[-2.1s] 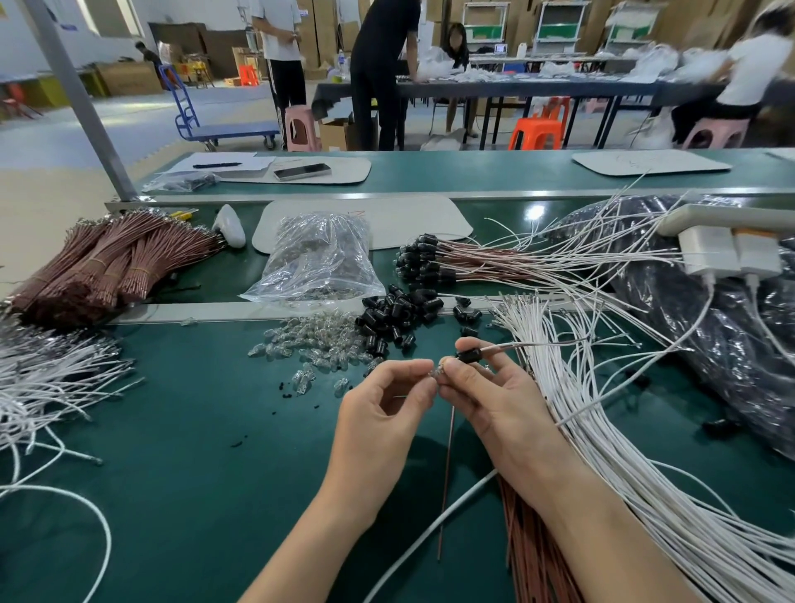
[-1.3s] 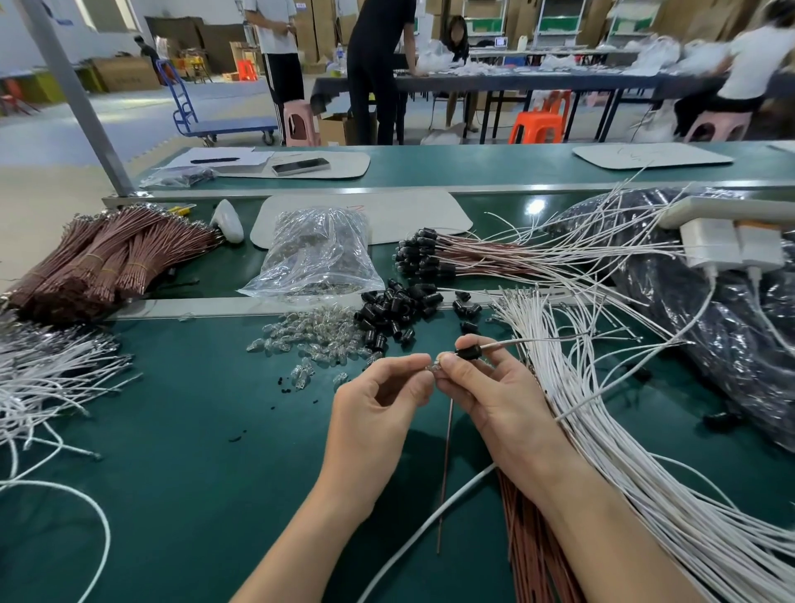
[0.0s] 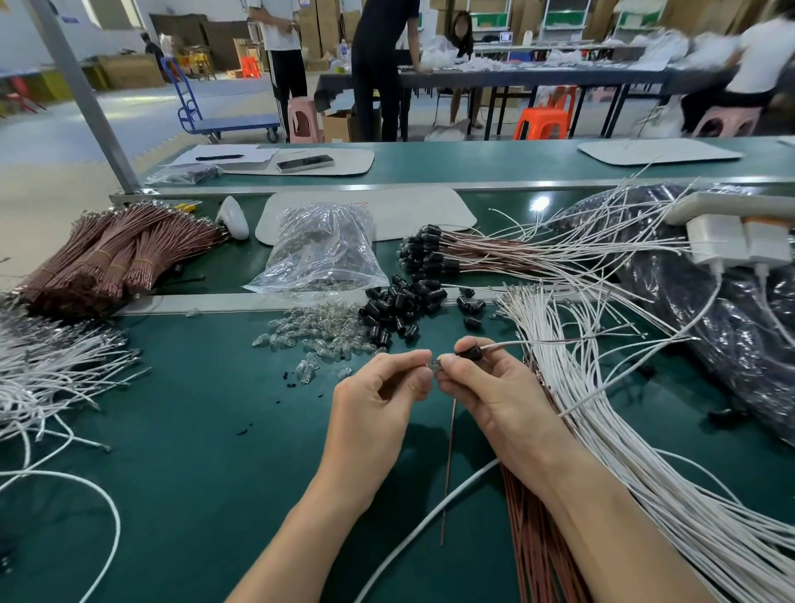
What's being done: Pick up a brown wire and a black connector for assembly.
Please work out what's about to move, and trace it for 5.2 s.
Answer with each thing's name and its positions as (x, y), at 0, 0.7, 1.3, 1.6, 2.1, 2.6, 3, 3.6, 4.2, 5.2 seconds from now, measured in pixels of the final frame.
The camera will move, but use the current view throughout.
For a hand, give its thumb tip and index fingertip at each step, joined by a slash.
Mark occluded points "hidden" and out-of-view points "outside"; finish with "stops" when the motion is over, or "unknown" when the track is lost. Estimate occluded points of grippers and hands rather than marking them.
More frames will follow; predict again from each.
black connector with brown and white wires: (475, 352) (473, 354) (472, 353) (474, 351) (474, 353) (471, 352) (472, 353) (473, 353) (470, 356) (448, 356)
left hand: (426, 375)/(431, 354) (428, 374)/(438, 358) (429, 370)/(438, 358) (429, 372)/(440, 358) (427, 376)/(435, 363) (427, 381)/(435, 362) (426, 371)/(433, 361) (429, 378)/(427, 370) (431, 381)/(430, 365) (425, 372)/(426, 361)
right hand: (445, 362)/(454, 347) (447, 367)/(448, 349) (445, 365)/(446, 342) (450, 362)/(449, 334) (445, 362)/(449, 334) (442, 365)/(442, 339) (440, 351)/(421, 367) (438, 353)/(422, 369) (437, 354)/(420, 368) (448, 340)/(423, 352)

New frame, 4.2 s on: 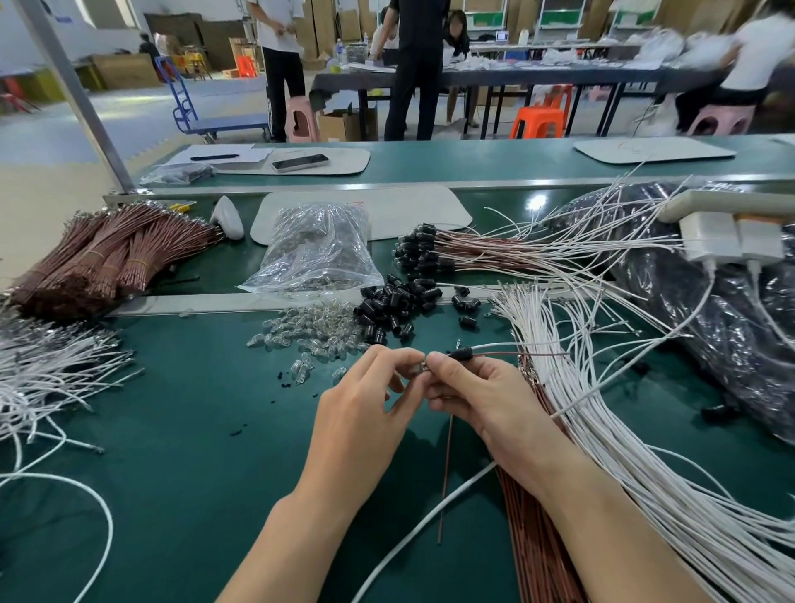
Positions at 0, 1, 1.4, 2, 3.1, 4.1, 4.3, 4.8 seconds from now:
black connector with brown and white wires: (465, 354) (443, 354) (437, 360) (424, 361) (429, 356) (415, 350) (381, 336) (463, 274)
left hand: (426, 379)/(424, 364) (419, 371)/(421, 360) (418, 378)/(425, 361) (422, 361)/(405, 380) (423, 367)/(419, 364) (361, 341)/(369, 376) (282, 340)/(309, 363) (365, 319)/(371, 310)
right hand: (431, 352)/(414, 367) (443, 339)/(418, 351) (435, 346)/(412, 354) (426, 359)/(427, 353) (432, 352)/(416, 350) (435, 355)/(422, 346) (427, 334)/(416, 327) (577, 252)/(562, 232)

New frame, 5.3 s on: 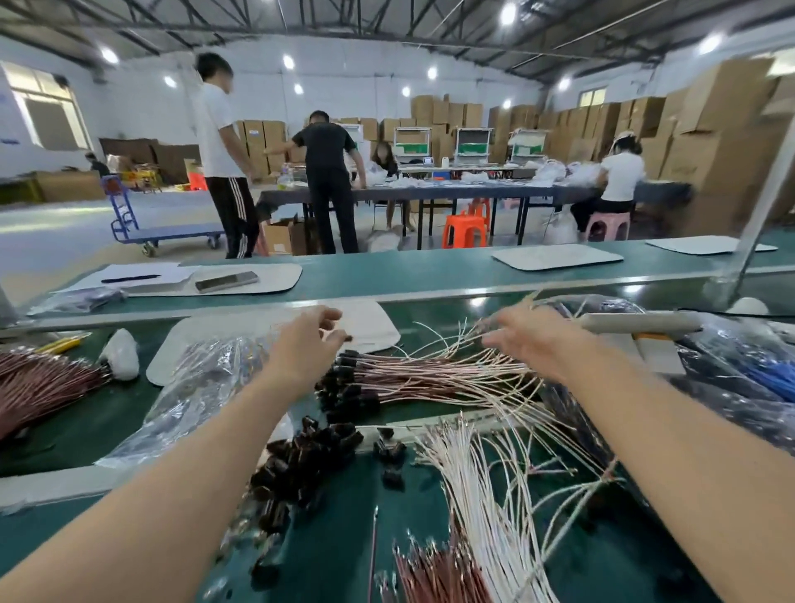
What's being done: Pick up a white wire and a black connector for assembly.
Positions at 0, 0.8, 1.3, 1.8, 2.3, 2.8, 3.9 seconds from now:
brown wire: (373, 559) (376, 562) (344, 510) (223, 494) (208, 515) (207, 515) (284, 523)
black connector: hidden (381, 462) (354, 461) (319, 487) (350, 513) (344, 524) (320, 555)
left hand: (341, 327)/(337, 313) outside/(347, 590) (309, 590)/(299, 595) (137, 521)/(157, 495) (193, 538)/(205, 528) (204, 528)/(214, 519) (247, 546)/(249, 550)
right hand: (482, 325)/(485, 319) (390, 461)/(373, 437) (357, 458)/(344, 443) (312, 498)/(303, 478) (351, 525)/(344, 499) (343, 532)/(333, 509) (321, 574)/(328, 531)

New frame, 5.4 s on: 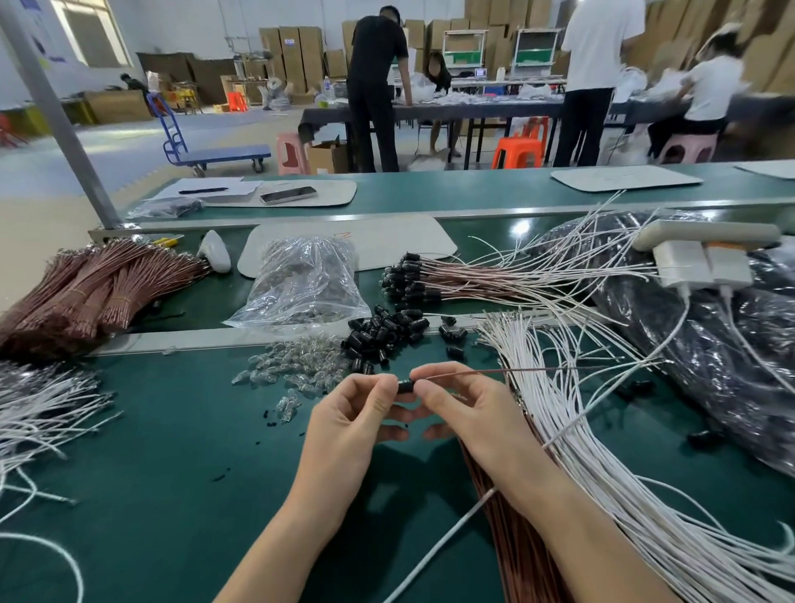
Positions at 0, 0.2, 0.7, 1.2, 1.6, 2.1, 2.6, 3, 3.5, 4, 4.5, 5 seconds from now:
brown wire: (478, 372) (482, 374) (495, 364) (501, 366) (659, 360) (731, 408) (618, 338) (473, 370) (466, 367) (517, 352) (490, 339) (479, 337)
black connector: (406, 387) (414, 384) (428, 384) (436, 380) (603, 336) (658, 355) (564, 323) (437, 386) (434, 384) (475, 355) (464, 356) (460, 359)
white wire: hidden hidden hidden hidden hidden (580, 389) (435, 302) (363, 380) (353, 382) (278, 364) (259, 360) (254, 359)
left hand: (392, 381)/(403, 389) (398, 384)/(408, 390) (399, 386)/(409, 397) (401, 389)/(409, 392) (498, 356)/(496, 371) (568, 348)/(553, 370) (313, 230)/(339, 230) (278, 369)/(300, 368) (387, 384)/(394, 381) (303, 363)/(321, 367) (298, 361)/(318, 365) (297, 360)/(319, 368)
right hand: (413, 382)/(408, 371) (405, 388)/(400, 376) (445, 381)/(412, 360) (416, 385)/(415, 378) (581, 322)/(584, 318) (653, 342)/(659, 336) (539, 318)/(533, 308) (419, 393)/(399, 375) (420, 392)/(406, 377) (469, 364)/(458, 338) (465, 364)/(447, 344) (459, 366)/(442, 339)

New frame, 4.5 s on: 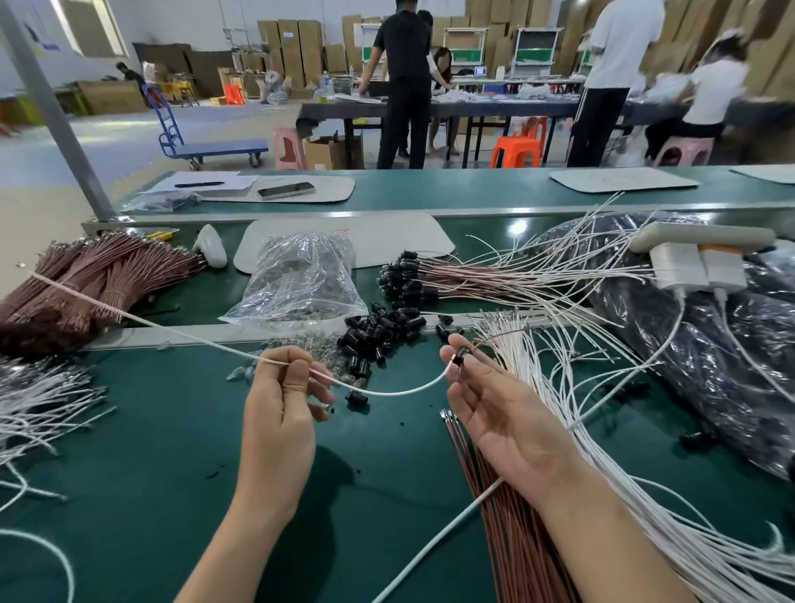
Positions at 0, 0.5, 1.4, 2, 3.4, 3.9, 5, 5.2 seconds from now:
brown wire: (487, 339) (476, 337) (478, 343) (489, 357) (465, 369) (471, 380) stops
black connector: (461, 356) (457, 359) (447, 363) (445, 365) (414, 386) (406, 389) stops
white wire: (255, 357) (249, 357) (225, 385) (268, 382) (224, 410) (225, 417) (242, 421) (244, 422)
left hand: (294, 359)/(314, 363) (293, 358)/(315, 366) (283, 354)/(297, 360) (297, 353)/(314, 361) (391, 390)/(399, 388) (391, 385)/(398, 385) (394, 388)/(400, 383) (392, 387)/(398, 375)
right hand: (462, 364)/(444, 343) (455, 366)/(439, 338) (448, 369)/(432, 342) (445, 372)/(432, 346) (426, 383)/(406, 367) (416, 389)/(411, 377) (414, 384)/(411, 377) (422, 380)/(417, 373)

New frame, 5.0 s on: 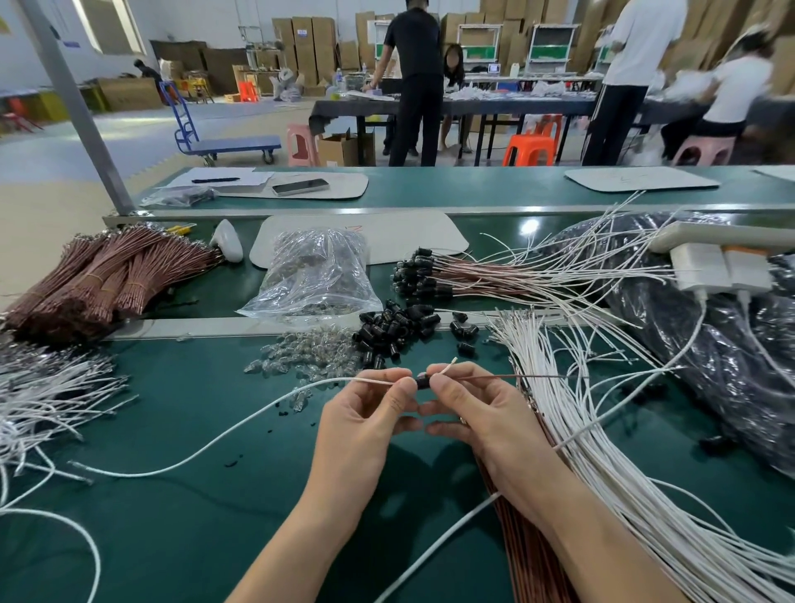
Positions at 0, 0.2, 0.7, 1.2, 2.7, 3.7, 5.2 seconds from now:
brown wire: (494, 375) (493, 375) (446, 355) (426, 355) (420, 355) (497, 384) (509, 374)
black connector: (424, 380) (423, 381) (385, 359) (346, 348) (337, 356) (419, 383) (451, 389)
white wire: (263, 410) (265, 411) (361, 363) (444, 337) (470, 395) (603, 426) (620, 400)
left hand: (411, 382)/(417, 377) (409, 381)/(415, 369) (366, 362)/(377, 356) (326, 349)/(336, 349) (316, 354)/(330, 361) (404, 378)/(418, 384) (411, 388)/(419, 410)
right hand: (432, 379)/(428, 372) (440, 374)/(434, 368) (525, 333)/(514, 332) (604, 316)/(592, 321) (555, 334)/(593, 296) (427, 377)/(417, 369) (423, 399)/(426, 362)

